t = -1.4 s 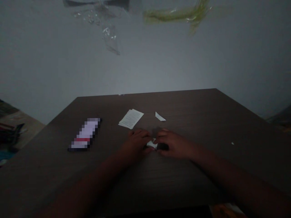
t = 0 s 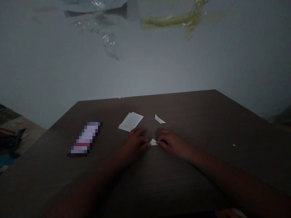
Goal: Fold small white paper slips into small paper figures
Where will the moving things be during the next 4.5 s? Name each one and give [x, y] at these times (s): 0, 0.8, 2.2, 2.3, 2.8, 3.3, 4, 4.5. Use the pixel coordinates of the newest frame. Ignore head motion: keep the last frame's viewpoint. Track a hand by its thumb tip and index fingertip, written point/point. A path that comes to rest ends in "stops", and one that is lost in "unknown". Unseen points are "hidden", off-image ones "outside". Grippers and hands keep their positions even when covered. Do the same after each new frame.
left hand: [146, 144]/[147, 146] [150, 150]/[156, 145] [144, 144]/[149, 141] [144, 144]/[149, 141] [144, 145]/[147, 148] [143, 148]/[148, 150] [148, 147]/[148, 148] [149, 147]/[148, 148]
right hand: [155, 142]/[158, 146] [156, 140]/[157, 144] [158, 150]/[148, 147] [158, 151]/[148, 147] [156, 151]/[148, 148] [159, 152]/[149, 151] [155, 142]/[151, 146] [158, 145]/[150, 142]

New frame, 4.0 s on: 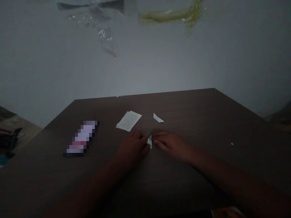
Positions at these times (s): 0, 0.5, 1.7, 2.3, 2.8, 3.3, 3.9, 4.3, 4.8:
left hand: [146, 146]/[146, 147] [147, 146]/[147, 147] [145, 149]/[146, 147] [147, 147]/[146, 146] [148, 147]/[147, 146] [146, 146]/[148, 146] [146, 145]/[149, 144] [146, 142]/[152, 140] [147, 142]/[150, 135]
right hand: [153, 141]/[149, 145] [156, 145]/[148, 142] [152, 154]/[148, 152] [157, 141]/[156, 141] [158, 144]/[154, 141] [156, 143]/[153, 142] [155, 140]/[154, 142] [153, 142]/[147, 142] [151, 141]/[149, 140]

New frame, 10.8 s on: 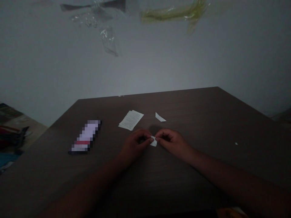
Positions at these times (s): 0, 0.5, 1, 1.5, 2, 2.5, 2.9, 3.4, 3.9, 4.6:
left hand: [152, 139]/[150, 141] [153, 140]/[146, 139] [153, 140]/[152, 139] [152, 146]/[154, 148] [148, 148]/[152, 153] [147, 154]/[152, 150] [150, 157]/[153, 150] [152, 156]/[153, 150] [150, 146]/[155, 146] [149, 141]/[152, 137]
right hand: [153, 139]/[155, 141] [153, 140]/[154, 136] [154, 137]/[156, 133] [154, 142]/[154, 143] [157, 149]/[152, 153] [158, 149]/[153, 152] [158, 150]/[150, 149] [159, 148]/[149, 146] [158, 140]/[152, 143] [155, 138]/[154, 134]

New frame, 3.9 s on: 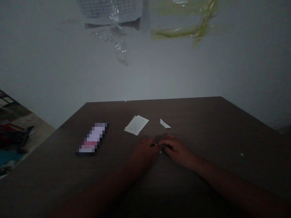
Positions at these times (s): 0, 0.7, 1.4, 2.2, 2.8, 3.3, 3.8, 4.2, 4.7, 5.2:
small folded white paper slip: [158, 147] [158, 145] [159, 145] [158, 149] [158, 149] [158, 150] [158, 152] [158, 141] [157, 138] [158, 142]
left hand: [154, 152]/[159, 153] [153, 147]/[156, 143] [154, 147]/[158, 147] [153, 150]/[156, 154] [153, 150]/[156, 152] [155, 153]/[154, 158] [156, 149]/[154, 153] [150, 139]/[148, 141] [148, 137]/[145, 140] [151, 148]/[158, 144]
right hand: [162, 146]/[156, 148] [160, 144]/[158, 140] [160, 146]/[159, 148] [159, 149]/[158, 151] [160, 148]/[158, 152] [159, 152]/[160, 156] [160, 149]/[160, 151] [165, 142]/[165, 143] [165, 138]/[166, 140] [165, 142]/[163, 144]

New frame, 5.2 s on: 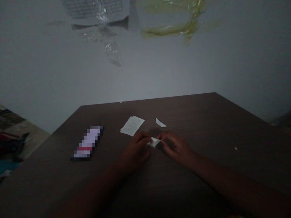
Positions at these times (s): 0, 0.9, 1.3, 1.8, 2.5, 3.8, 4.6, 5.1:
small folded white paper slip: [154, 142] [155, 145] [154, 144] [155, 147] [157, 153] stops
left hand: [148, 148]/[154, 144] [150, 149]/[152, 144] [150, 146]/[150, 143] [156, 156]/[158, 155] [154, 158]/[156, 152] stops
right hand: [161, 142]/[159, 144] [156, 147]/[155, 142] [156, 146]/[159, 141] [158, 144]/[157, 141] [158, 154]/[154, 148] [160, 156]/[155, 150] [160, 157]/[155, 149] [159, 147]/[157, 148]

